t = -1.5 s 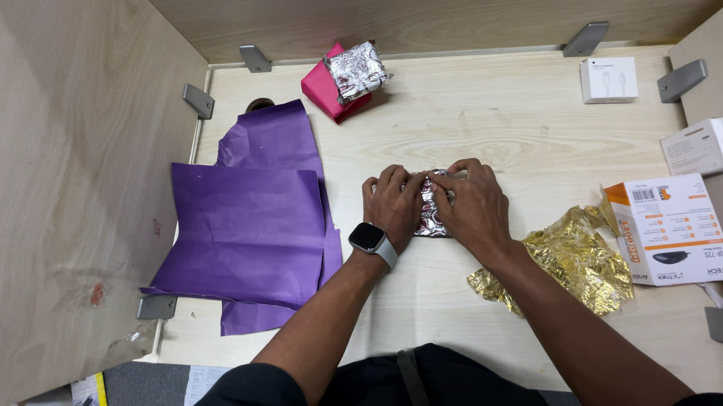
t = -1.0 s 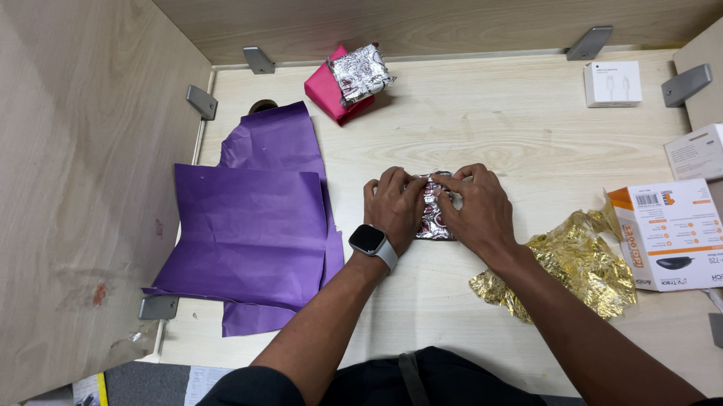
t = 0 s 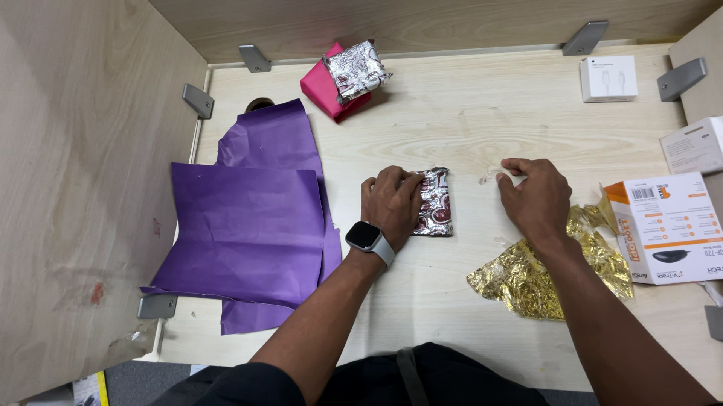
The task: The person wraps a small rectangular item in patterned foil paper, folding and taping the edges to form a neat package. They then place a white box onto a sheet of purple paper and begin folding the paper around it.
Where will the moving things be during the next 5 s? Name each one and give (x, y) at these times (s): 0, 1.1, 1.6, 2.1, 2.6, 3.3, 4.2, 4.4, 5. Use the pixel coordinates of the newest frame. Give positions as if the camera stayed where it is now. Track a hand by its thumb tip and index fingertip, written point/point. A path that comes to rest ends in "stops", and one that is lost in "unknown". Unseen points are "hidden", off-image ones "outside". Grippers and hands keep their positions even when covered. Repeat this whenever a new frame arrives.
left hand: (418, 188)/(420, 176) (418, 190)/(419, 175) (419, 193)/(433, 168) (415, 195)/(441, 164) (415, 194)/(439, 169) (415, 195)/(439, 168) (415, 194)/(439, 166) (414, 195)/(438, 166) (415, 199)/(428, 166)
right hand: (499, 178)/(505, 165) (433, 160)/(443, 170) (437, 164)/(451, 174) (436, 164)/(447, 172) stops

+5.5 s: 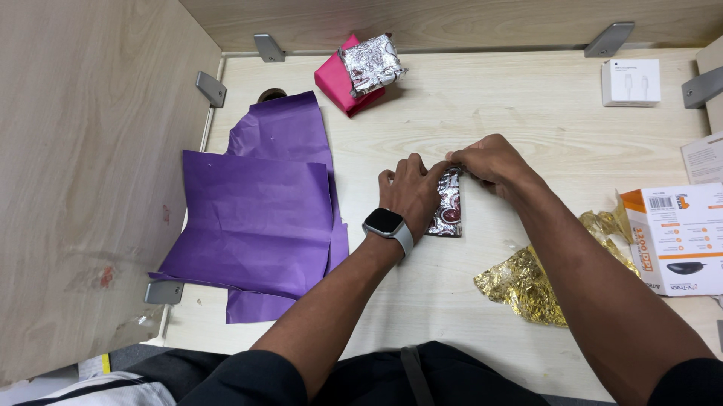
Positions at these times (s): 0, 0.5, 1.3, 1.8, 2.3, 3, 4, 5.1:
left hand: (429, 190)/(446, 160) (425, 190)/(454, 158) (427, 193)/(449, 164) (427, 192)/(449, 165) (430, 193)/(448, 167) (430, 197)/(449, 168) (425, 190)/(453, 167) (428, 190)/(431, 148)
right hand: (449, 158)/(462, 172) (449, 157)/(462, 169) (446, 158)/(457, 171) (448, 159)/(458, 168) (450, 158)/(458, 167) (470, 137)/(476, 146) (469, 138)/(463, 146) (438, 172)/(440, 170)

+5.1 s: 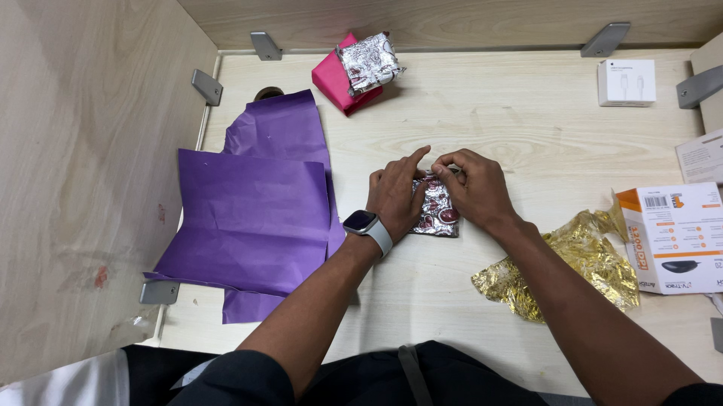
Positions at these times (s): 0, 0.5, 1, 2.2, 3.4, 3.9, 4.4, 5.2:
left hand: (425, 188)/(428, 147) (424, 186)/(428, 149) (427, 183)/(428, 153) (426, 181)/(430, 172) (420, 182)/(410, 159) (409, 191)/(395, 175) (387, 203)/(369, 198) (403, 237)/(379, 234)
right hand: (435, 170)/(437, 168) (438, 167)/(441, 166) (433, 177)/(437, 173) (444, 193)/(437, 183) (463, 192)/(468, 178) (463, 203)/(479, 183) (465, 193)/(480, 153) (469, 189)/(473, 169)

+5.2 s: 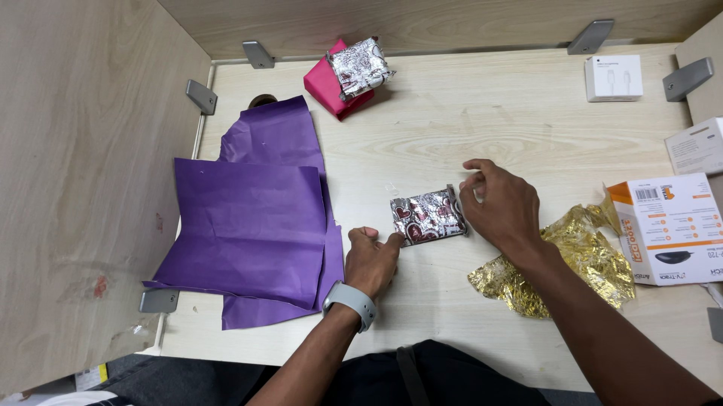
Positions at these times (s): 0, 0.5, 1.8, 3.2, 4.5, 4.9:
small silver foil package with red heart pattern: (428, 217) (428, 223) (439, 194) stops
left hand: (400, 237)/(376, 235) (426, 251)/(430, 257) (424, 204)/(415, 189) (421, 182)/(419, 178) (419, 179)/(422, 180) (420, 175)/(422, 182)
right hand: (464, 188)/(467, 167) (439, 197)/(433, 192) (451, 191)/(448, 183) (449, 178)/(447, 176) stops

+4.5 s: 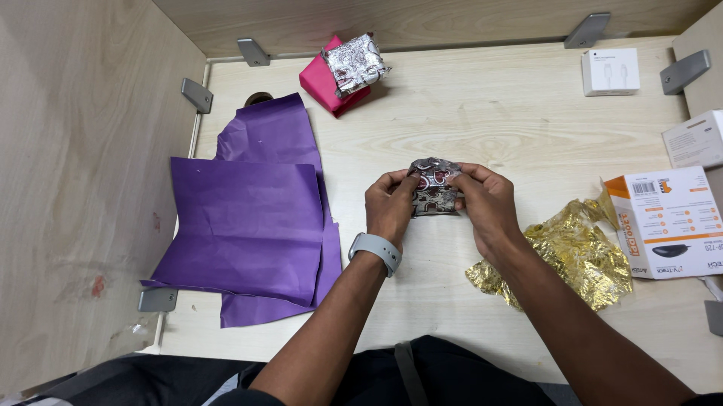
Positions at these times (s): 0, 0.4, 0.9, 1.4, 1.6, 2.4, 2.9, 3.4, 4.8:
small silver foil package with red heart pattern: (434, 187) (432, 186) (434, 186) (435, 183) (435, 183) (438, 180) (438, 179) (439, 179) (436, 164)
left hand: (416, 175)/(418, 176) (416, 171)/(419, 178) (416, 176)/(418, 176) (418, 173)/(417, 173) (419, 172)/(402, 172) (419, 171)/(413, 179) (420, 172)/(416, 181) (421, 171)/(416, 181) (449, 163)/(428, 174)
right hand: (449, 178)/(445, 172) (451, 173)/(444, 170) (453, 171)/(446, 169) (452, 174)/(458, 164) (452, 172)/(458, 166) (456, 170)/(461, 169) (456, 169)/(461, 170) (457, 172)/(465, 168) (456, 185)/(451, 167)

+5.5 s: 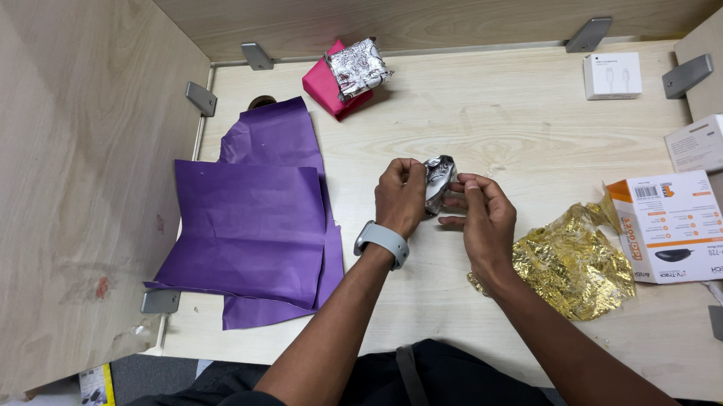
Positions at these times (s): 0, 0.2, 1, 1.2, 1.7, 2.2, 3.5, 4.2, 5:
left hand: (420, 163)/(423, 173) (418, 160)/(421, 171) (435, 198)/(436, 161) (435, 199)/(440, 160) (438, 156)/(435, 136) (431, 186)/(421, 165) (425, 183)/(415, 170) (420, 173)/(414, 176) (421, 175)/(415, 174)
right hand: (469, 182)/(455, 178) (454, 187)/(463, 174) (445, 196)/(453, 164) (446, 198)/(452, 166) (448, 193)/(454, 169) (450, 189)/(451, 179) (452, 183)/(460, 175) (454, 177)/(466, 174) (456, 175)/(466, 176)

